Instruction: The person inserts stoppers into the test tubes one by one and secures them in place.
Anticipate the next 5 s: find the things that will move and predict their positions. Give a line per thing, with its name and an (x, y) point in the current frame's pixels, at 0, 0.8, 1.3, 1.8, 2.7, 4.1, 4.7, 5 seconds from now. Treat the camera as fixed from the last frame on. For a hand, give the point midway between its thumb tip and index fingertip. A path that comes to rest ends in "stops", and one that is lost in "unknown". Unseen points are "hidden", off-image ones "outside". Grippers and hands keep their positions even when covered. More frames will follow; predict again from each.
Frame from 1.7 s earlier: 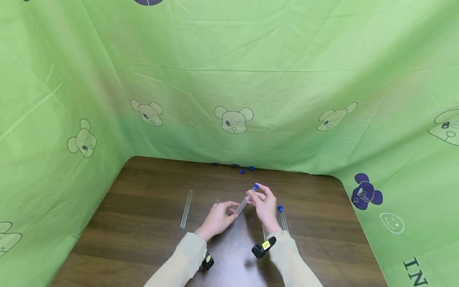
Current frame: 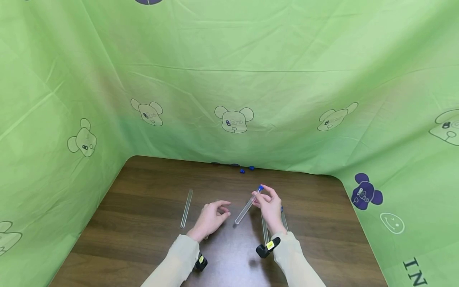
clear test tube with blue stopper: (248, 206) (248, 210) (247, 211) (246, 214) (248, 221) stops
left hand: (242, 208) (239, 208) (237, 208) (235, 209) (229, 211) stops
right hand: (270, 189) (268, 191) (266, 193) (264, 195) (258, 202) (259, 200) (261, 196) (261, 189)

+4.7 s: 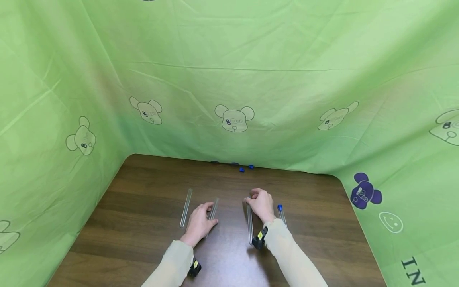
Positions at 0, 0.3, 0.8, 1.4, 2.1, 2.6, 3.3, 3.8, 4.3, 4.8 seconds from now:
blue stopper: (242, 170) (242, 170) (242, 170) (241, 173) (240, 177) (242, 181) (242, 183) (242, 180) (242, 177) (243, 174)
right hand: (260, 195) (261, 188) (256, 177) (251, 172) (250, 176) (254, 181) (254, 183) (252, 179) (252, 176) (253, 174)

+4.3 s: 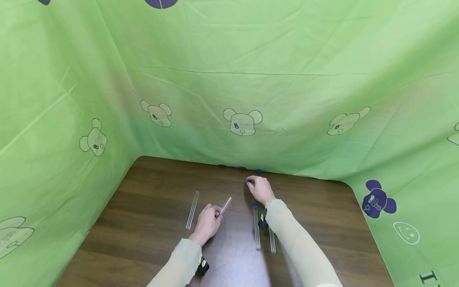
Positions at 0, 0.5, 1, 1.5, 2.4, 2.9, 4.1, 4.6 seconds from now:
clear test tube: (221, 214) (221, 212) (222, 210) (224, 208) (227, 206) (229, 206) (232, 207) (234, 205)
blue stopper: (249, 181) (250, 178) (250, 174) (249, 171) (248, 175) (244, 182) (241, 190) (242, 189)
left hand: (234, 214) (234, 212) (235, 211) (237, 208) (240, 205) (242, 205) (245, 207) (247, 207)
right hand: (259, 180) (260, 178) (259, 174) (259, 171) (258, 176) (255, 180) (252, 185) (249, 187)

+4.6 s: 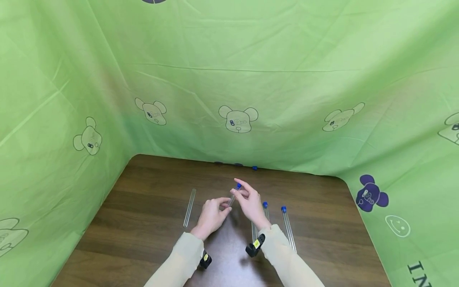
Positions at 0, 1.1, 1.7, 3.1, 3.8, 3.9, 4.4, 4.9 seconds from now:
clear test tube: (231, 203) (236, 201) (237, 201) (238, 204) (237, 202) (237, 203) (238, 207) (239, 208)
blue stopper: (239, 186) (245, 184) (246, 185) (245, 187) (245, 186) (246, 186) stops
left hand: (243, 203) (245, 208) (246, 209) (247, 212) (246, 210) (246, 210) (236, 206) (225, 202)
right hand: (246, 184) (250, 183) (250, 185) (251, 186) (251, 185) (252, 185) (255, 185) (255, 187)

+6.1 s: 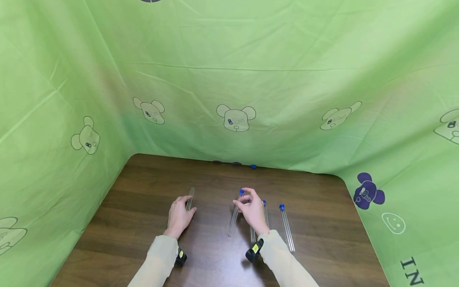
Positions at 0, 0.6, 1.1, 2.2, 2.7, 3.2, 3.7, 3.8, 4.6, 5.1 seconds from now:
clear test tube: (189, 205) (189, 205) (191, 205) (191, 206) (191, 205) (192, 202) (198, 199) (200, 199) stops
blue stopper: (242, 192) (236, 196) (236, 199) stops
left hand: (206, 202) (204, 202) (205, 202) (205, 203) (205, 201) (207, 199) (214, 195) (215, 196) stops
right hand: (250, 195) (246, 199) (247, 201) (247, 201) (252, 193) (255, 187) (259, 183) (259, 183) (263, 171) (261, 170)

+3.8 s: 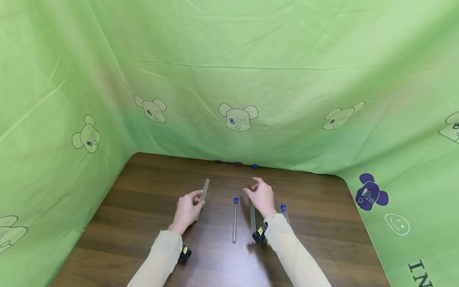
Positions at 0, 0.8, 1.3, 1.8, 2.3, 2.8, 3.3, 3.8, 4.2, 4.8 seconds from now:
clear test tube: (202, 199) (206, 200) (205, 200) (206, 200) (206, 200) (208, 200) (209, 200) (210, 200) (211, 200) (214, 202)
blue stopper: (255, 167) hidden hidden (253, 174) (256, 177) (258, 179) (256, 179) (254, 175) (251, 171) (252, 169)
left hand: (216, 196) (220, 197) (219, 197) (219, 197) (220, 198) (222, 198) (223, 198) (223, 197) (224, 198) (227, 199)
right hand: (261, 183) (264, 171) (262, 170) (264, 172) (268, 177) (270, 180) (267, 178) (265, 174) (262, 171) (263, 169)

